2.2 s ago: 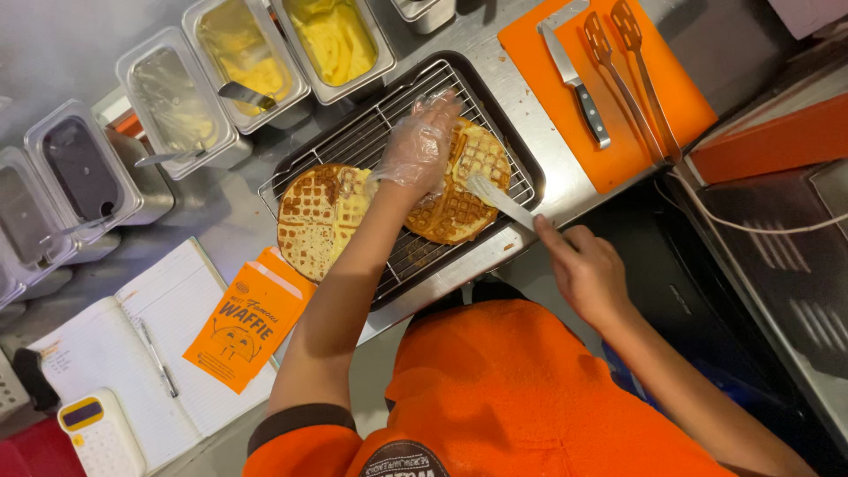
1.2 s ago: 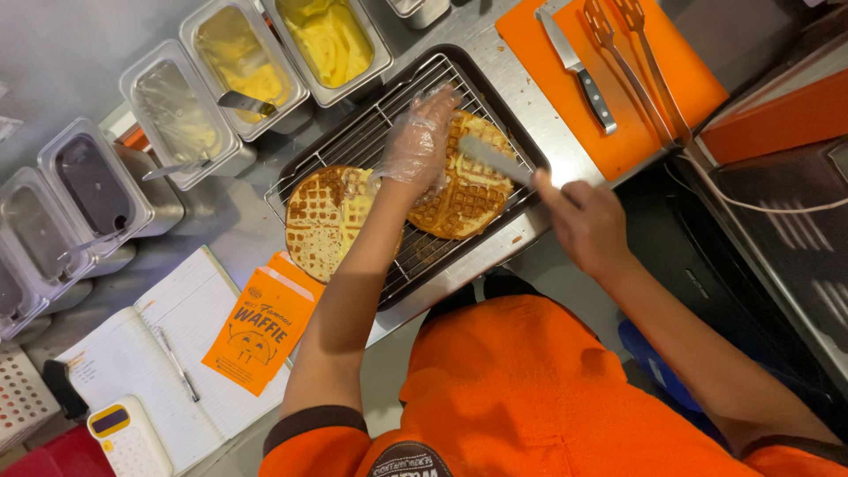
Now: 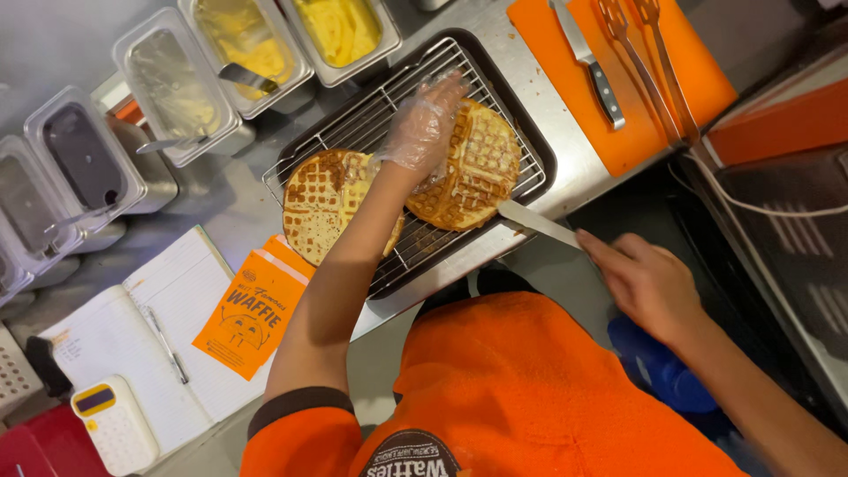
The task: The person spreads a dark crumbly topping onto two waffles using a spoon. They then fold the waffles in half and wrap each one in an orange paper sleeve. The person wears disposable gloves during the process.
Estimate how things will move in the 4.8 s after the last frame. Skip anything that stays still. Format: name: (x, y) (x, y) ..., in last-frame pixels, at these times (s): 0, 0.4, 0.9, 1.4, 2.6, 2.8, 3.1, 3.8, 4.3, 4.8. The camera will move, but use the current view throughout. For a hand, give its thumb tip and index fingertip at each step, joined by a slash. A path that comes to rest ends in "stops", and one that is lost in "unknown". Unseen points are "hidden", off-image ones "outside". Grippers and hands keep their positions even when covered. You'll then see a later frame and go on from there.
metal spreading spatula: (554, 231) (400, 35) (354, 43) (413, 28) (520, 221) (525, 235) (528, 241) (544, 200) (586, 223) (518, 205)
left hand: (445, 106)/(467, 82) (356, 87)/(367, 88) (351, 89)/(360, 88) (331, 91)/(346, 91) (482, 118)/(472, 73) (481, 119)/(472, 75) (482, 120)/(471, 77) (475, 119)/(463, 83) (474, 111)/(463, 73) (470, 108)/(457, 72)
right hand: (603, 268)/(580, 234) (476, 59)/(471, 50) (397, 20)/(390, 18) (467, 8)/(460, 18) (562, 240)/(545, 224) (571, 266)/(548, 244) (566, 286)/(555, 259) (568, 248)/(554, 217) (611, 273)/(598, 239) (565, 246)/(543, 217)

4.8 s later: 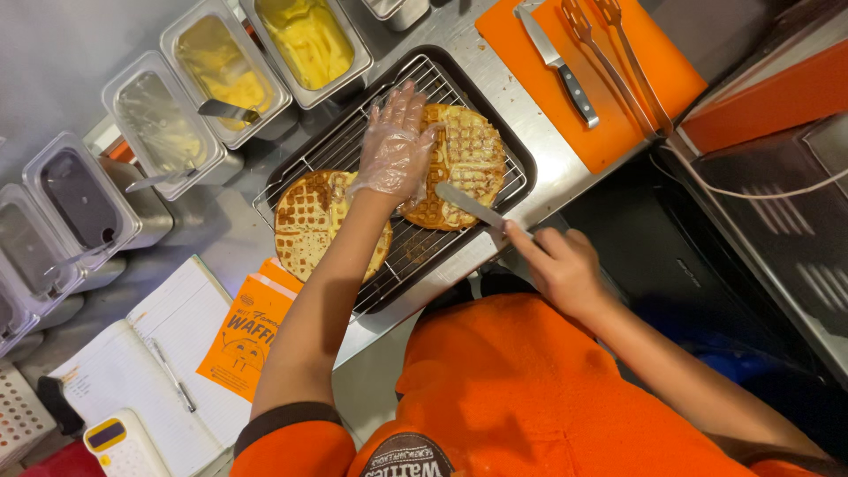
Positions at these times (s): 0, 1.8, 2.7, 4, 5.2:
metal spreading spatula: (485, 213) hidden (352, 63) stops
left hand: (434, 125)/(420, 92) (326, 240)/(346, 231) (553, 269)/(590, 265) (526, 286)/(532, 296) (534, 281)/(526, 256)
right hand: (538, 249)/(512, 223) (320, 62)/(327, 49) (640, 270)/(634, 269) (584, 279)/(582, 245) (532, 235)/(536, 236)

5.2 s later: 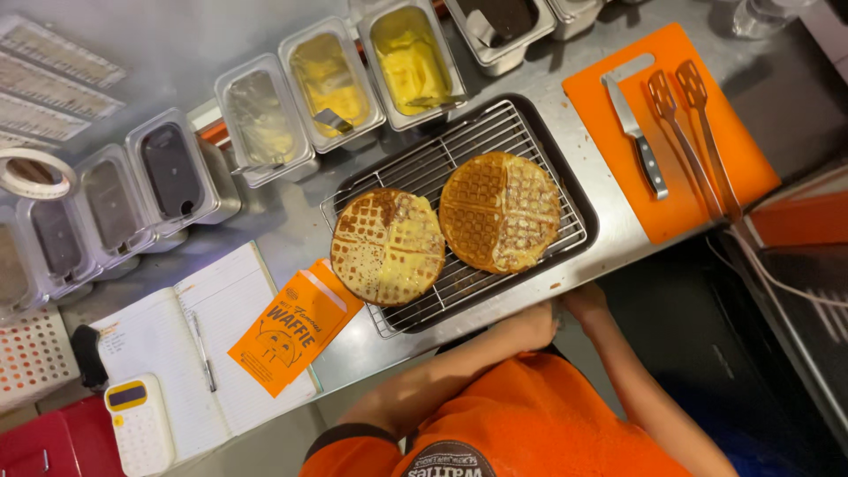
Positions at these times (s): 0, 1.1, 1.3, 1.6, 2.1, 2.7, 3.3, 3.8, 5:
clear butter pan lid: hidden outside outside (383, 20) (387, 13) (482, 13) stops
clear plastic tub of dark crumbs: hidden hidden hidden hidden hidden outside outside outside (638, 166)
blue-rimmed plastic lid with label: hidden hidden hidden hidden hidden hidden outside outside (634, 157)
left hand: (554, 321)/(549, 296) outside (359, 12)/(357, 12) (382, 83)/(378, 49) (397, 110)/(386, 75) outside outside outside (602, 149)/(551, 115)
right hand: (556, 277)/(560, 278) (457, 110)/(440, 107) (454, 75)/(435, 83) (468, 48)/(429, 81) (433, 56)/(414, 79) (681, 136)/(649, 121) outside outside (691, 187)/(681, 187)

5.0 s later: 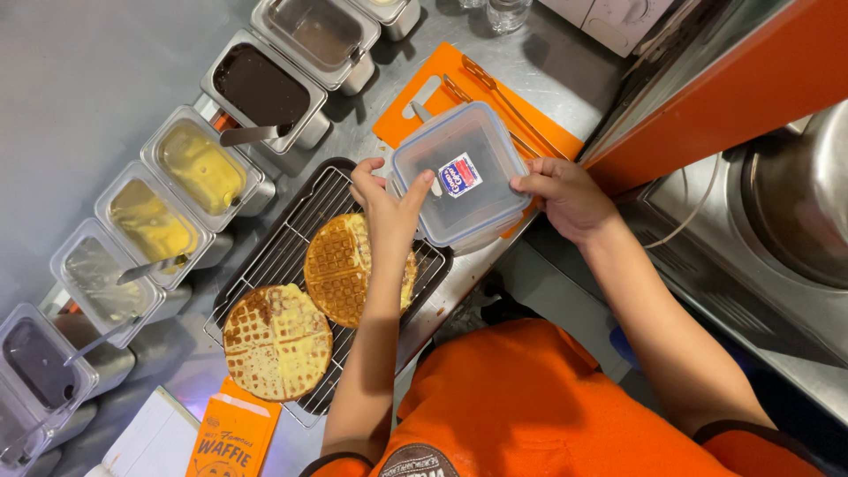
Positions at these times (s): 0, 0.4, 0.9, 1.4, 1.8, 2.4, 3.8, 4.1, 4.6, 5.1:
clear plastic tub of dark crumbs: (458, 186) (466, 179) (466, 183) (472, 201) (461, 225) (460, 278) (409, 295) (407, 294) (390, 296) (360, 290)
blue-rimmed plastic lid with label: (458, 174) (458, 177) outside (566, 90) stops
black plastic spoon: hidden hidden (471, 198) (471, 198) (471, 198) (453, 248) (447, 323) (438, 313) (405, 329) (403, 297)
left hand: (429, 178)/(378, 162) (429, 180)/(381, 167) (594, 16)/outside (551, 89)/(539, 55) (433, 265)/(399, 188) (420, 309)/(394, 254) (420, 345)/(340, 308) (420, 342)/(343, 307) (400, 341)/(328, 311) (359, 335)/(306, 311)
right hand: (518, 180)/(513, 182) (516, 182)/(530, 174) (538, 186)/(539, 170) (530, 198)/(517, 172) (537, 186)/(525, 150) (442, 313)/(434, 301) (490, 322)/(471, 317) (472, 317)/(459, 302) (432, 327)/(412, 309) (432, 305)/(411, 271)

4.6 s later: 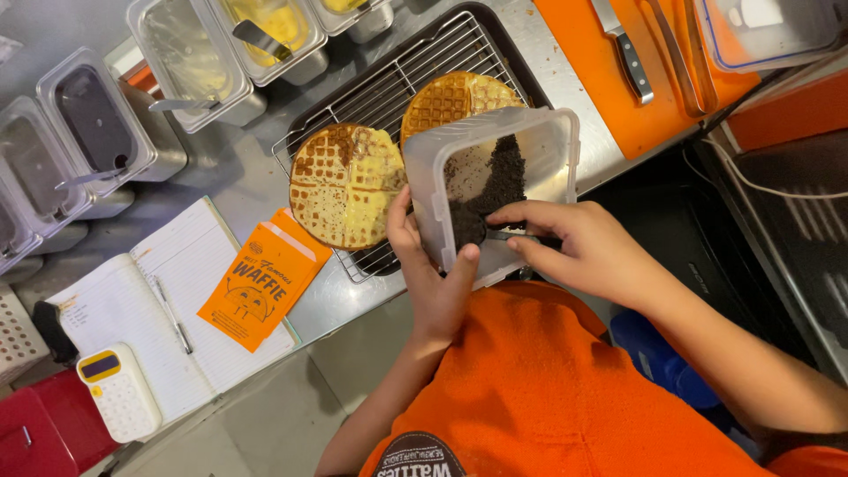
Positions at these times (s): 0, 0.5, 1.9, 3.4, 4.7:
clear plastic tub of dark crumbs: (490, 193) (460, 174) (348, 173) (362, 173) (354, 180)
black plastic spoon: (497, 233) (507, 199) (533, 125) (520, 149) (517, 169)
left hand: (475, 246)/(403, 189) (436, 225)/(375, 182) (327, 237)/(290, 207) (343, 235)/(302, 207) (337, 243)/(298, 217)
right hand: (515, 244)/(497, 217) (524, 220)/(510, 177) (547, 137)/(550, 100) (537, 165)/(532, 130) (542, 184)/(529, 153)

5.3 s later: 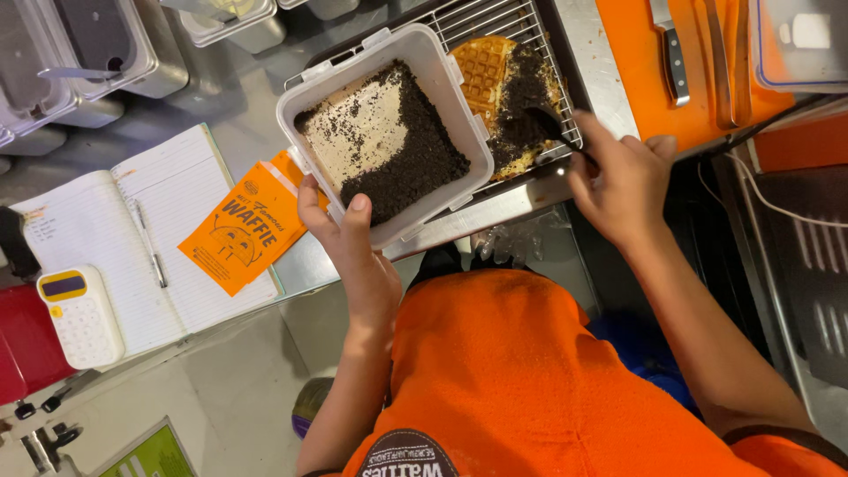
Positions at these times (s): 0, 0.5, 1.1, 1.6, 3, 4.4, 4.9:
clear plastic tub of dark crumbs: (384, 136) (386, 133) (397, 132) (386, 137) (389, 170) (232, 171) (233, 170)
black plastic spoon: (562, 138) (578, 101) (536, 111) (557, 90) (404, 231) (422, 109) (425, 135)
left hand: (357, 203)/(313, 170) (361, 200)/(315, 164) (370, 197)/(325, 163) (359, 202)/(314, 168) (386, 231)/(301, 192) (223, 242)/(196, 227) (223, 243)/(197, 226)
right hand: (581, 153)/(575, 121) (601, 123)/(595, 88) (563, 137)/(549, 105) (589, 119)/(570, 89) (420, 236)/(406, 231) (443, 125)/(422, 84) (447, 146)/(430, 113)

